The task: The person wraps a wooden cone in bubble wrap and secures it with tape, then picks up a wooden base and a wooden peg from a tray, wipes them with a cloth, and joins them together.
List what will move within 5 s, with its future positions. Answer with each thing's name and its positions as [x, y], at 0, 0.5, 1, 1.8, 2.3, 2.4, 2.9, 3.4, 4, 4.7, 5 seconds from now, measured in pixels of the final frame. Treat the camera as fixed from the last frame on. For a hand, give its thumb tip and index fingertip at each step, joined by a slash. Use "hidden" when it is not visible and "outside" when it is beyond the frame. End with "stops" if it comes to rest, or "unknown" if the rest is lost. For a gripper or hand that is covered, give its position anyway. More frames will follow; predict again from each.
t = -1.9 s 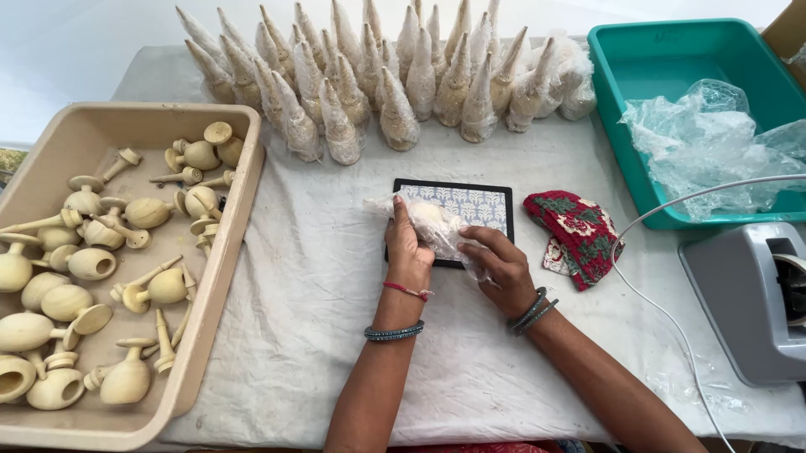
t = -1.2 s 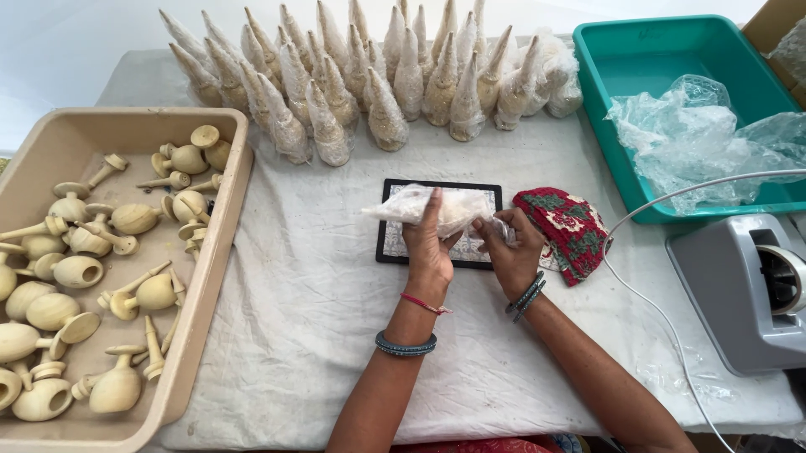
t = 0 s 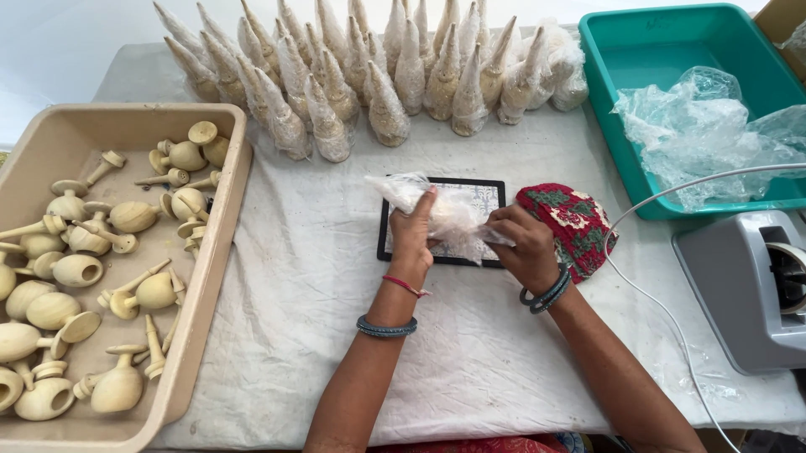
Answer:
wooden cone in bubble wrap: [432, 209] [446, 201] [440, 207] [471, 191] [471, 187] [473, 183] [461, 184] [464, 179] [464, 204] [473, 215] [468, 224]
left hand: [433, 189]/[427, 188] [468, 206]/[463, 199] [458, 207]/[461, 209] [482, 251]/[458, 229] [466, 229]/[441, 227] [463, 226]/[454, 222] [479, 212]/[461, 191] [463, 201]/[465, 183] [489, 234]/[468, 211] [485, 236]/[478, 213] [470, 243]/[479, 234]
right hand: [484, 238]/[487, 227] [466, 246]/[484, 199] [471, 229]/[475, 219] [491, 217]/[471, 216] [489, 219]/[475, 214] [484, 216]/[474, 209] [476, 229]/[478, 215] [478, 223]/[483, 218] [502, 231]/[499, 199] [493, 217]/[494, 225] [484, 228]/[474, 220]

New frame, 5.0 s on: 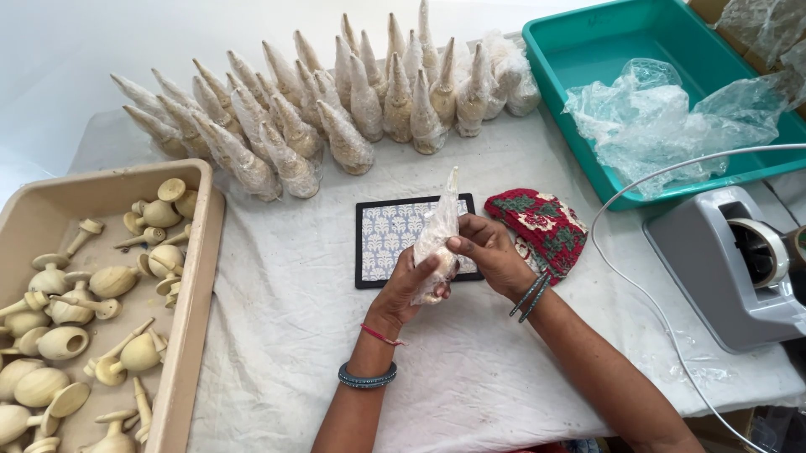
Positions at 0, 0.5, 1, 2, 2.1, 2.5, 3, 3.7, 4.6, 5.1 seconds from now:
wooden cone in bubble wrap: [437, 239] [431, 232] [430, 233] [431, 235] [432, 236] [396, 226] [411, 229] [429, 238] [427, 248] [422, 245]
left hand: [440, 258]/[450, 247] [449, 246]/[430, 243] [447, 247]/[420, 242] [444, 250]/[416, 241] [444, 250]/[416, 241] [411, 237]/[404, 232] [427, 241]/[416, 239] [444, 253]/[430, 248] [429, 256]/[446, 257] [427, 252]/[438, 253]
right hand: [452, 241]/[443, 235] [470, 222]/[475, 216] [456, 233]/[459, 225] [452, 232]/[454, 219] [461, 228]/[464, 222] [464, 229]/[465, 230] [467, 232]/[463, 229] [454, 231]/[459, 236] [479, 219]/[475, 209] [485, 216]/[482, 215]

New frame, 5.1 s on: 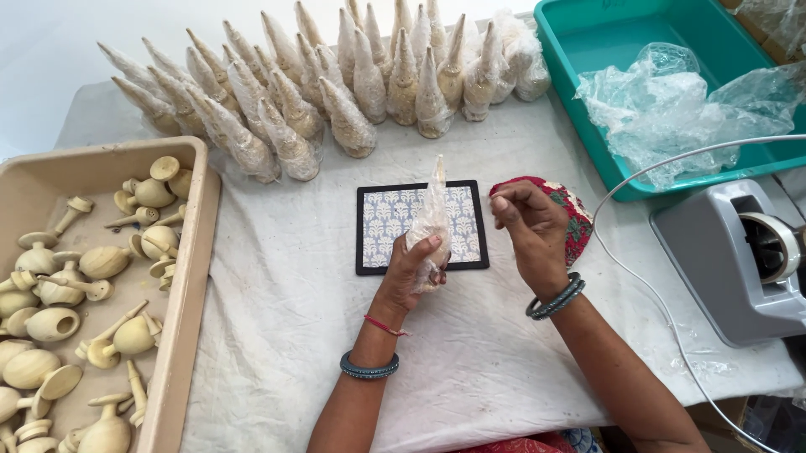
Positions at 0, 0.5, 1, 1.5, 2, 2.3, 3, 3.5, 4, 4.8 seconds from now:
wooden cone in bubble wrap: [429, 229] [432, 229] [441, 228] [444, 242] [460, 270] [448, 246] [449, 239] [455, 233] [453, 247] [435, 224]
left hand: [435, 237]/[446, 238] [443, 238]/[447, 232] [452, 244]/[454, 234] [451, 251]/[458, 243] [446, 280]/[484, 296] [443, 259]/[471, 260] [451, 248]/[467, 251] [465, 254]/[468, 242] [452, 251]/[474, 257] [442, 228]/[448, 224]
right hand: [499, 201]/[495, 199] [484, 226]/[470, 221] [462, 222]/[468, 221] [459, 226]/[468, 213] [482, 258]/[459, 249] [497, 210]/[488, 201] [643, 324]/[654, 290] [489, 237]/[500, 239] [464, 232]/[456, 204] [446, 274]/[458, 254]

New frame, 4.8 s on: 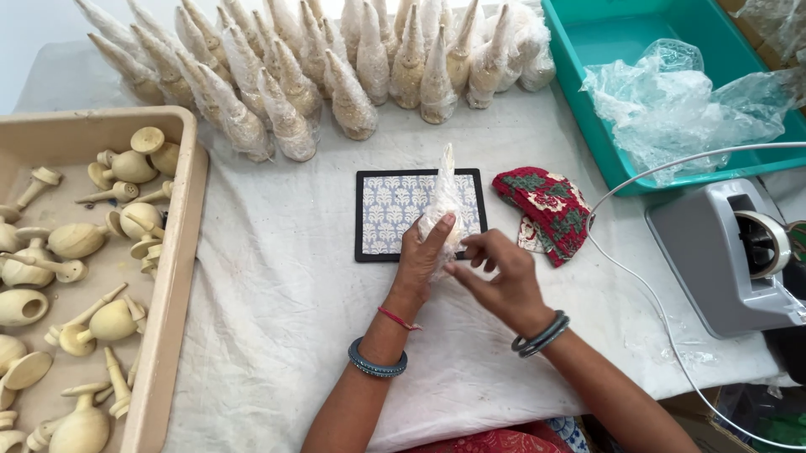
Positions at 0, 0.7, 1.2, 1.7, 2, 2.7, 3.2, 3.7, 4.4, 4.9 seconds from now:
wooden cone in bubble wrap: [441, 214] [456, 218] [444, 209] [446, 212] [461, 214] [467, 236] [458, 233] [457, 232] [469, 250] [461, 237]
left hand: [448, 218]/[451, 214] [466, 234]/[458, 225] [445, 212]/[455, 209] [445, 218]/[455, 212] [473, 235]/[458, 217] [464, 238]/[470, 213] [469, 234]/[466, 235] [464, 235]/[465, 234] [477, 254]/[485, 238] [472, 243]/[473, 236]
right hand: [452, 265]/[464, 245] [458, 252]/[468, 215] [504, 224]/[508, 189] [465, 249]/[468, 237] [485, 225]/[492, 222] [492, 220]/[485, 206] [471, 227]/[464, 216] [475, 230]/[471, 222] [482, 237]/[488, 202] [484, 227]/[464, 201]

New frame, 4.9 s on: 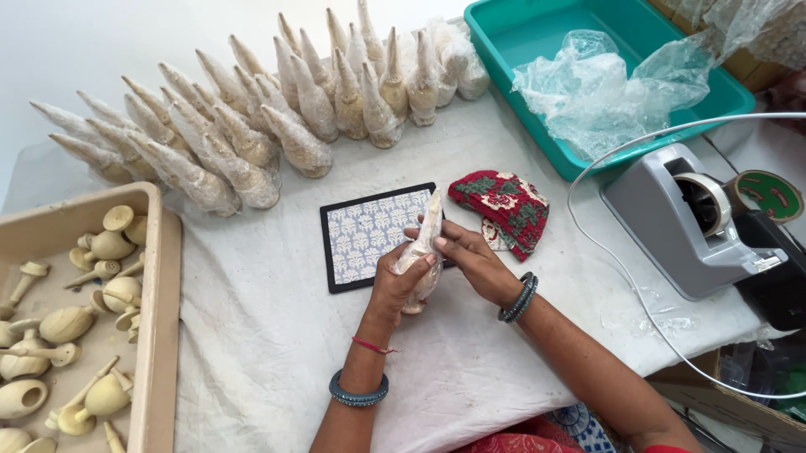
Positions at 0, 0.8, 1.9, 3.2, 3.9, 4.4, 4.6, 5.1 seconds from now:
wooden cone in bubble wrap: [421, 254] [407, 246] [419, 238] [411, 237] [398, 234] [388, 228] [385, 226] [398, 231]
strip of clear tape: hidden hidden [780, 246] outside [404, 229] [392, 219] [389, 219] [409, 221]
left hand: [432, 258]/[435, 250] [419, 252]/[417, 247] [429, 244]/[426, 239] [421, 242]/[417, 234] [417, 241]/[416, 241] [401, 240]/[380, 235] [394, 236]/[368, 231] [411, 238]/[401, 228]
right hand: [436, 241]/[417, 219] [466, 261]/[468, 234] [784, 248]/[783, 255] outside [404, 234]/[426, 238] [389, 222]/[413, 224] [387, 220]/[409, 227] [411, 222]/[414, 217]

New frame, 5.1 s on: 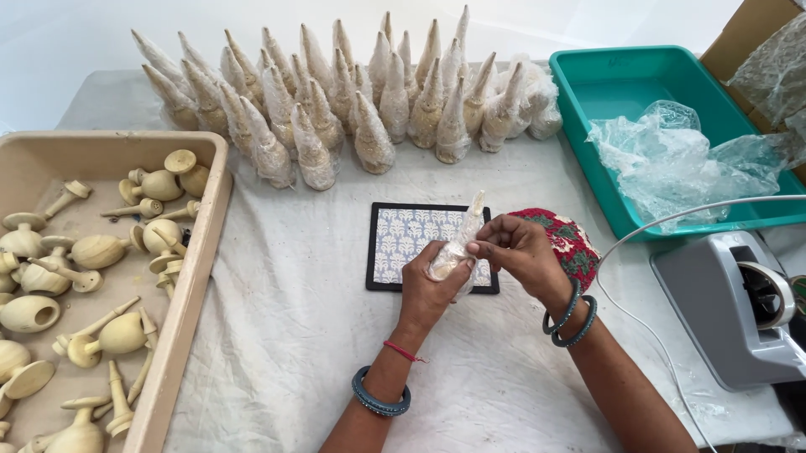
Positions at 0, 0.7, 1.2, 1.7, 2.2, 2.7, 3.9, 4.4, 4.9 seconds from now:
wooden cone in bubble wrap: [457, 252] [475, 281] [469, 280] [446, 239] [474, 225] [473, 233] [490, 229] [478, 231] [476, 233]
left hand: [471, 262]/[459, 250] [472, 277]/[492, 271] [464, 274]/[487, 275] [404, 230]/[451, 225] [455, 253]/[461, 223] [468, 257]/[459, 230] [478, 257]/[464, 255] [485, 263]/[464, 254] [482, 264]/[463, 227]
right hand: [473, 247]/[475, 243] [487, 268]/[476, 239] [493, 266]/[468, 255] [446, 300]/[469, 243] [481, 257]/[489, 235] [491, 255]/[482, 247] [508, 254]/[496, 236] [487, 264]/[490, 252] [482, 260]/[483, 257]

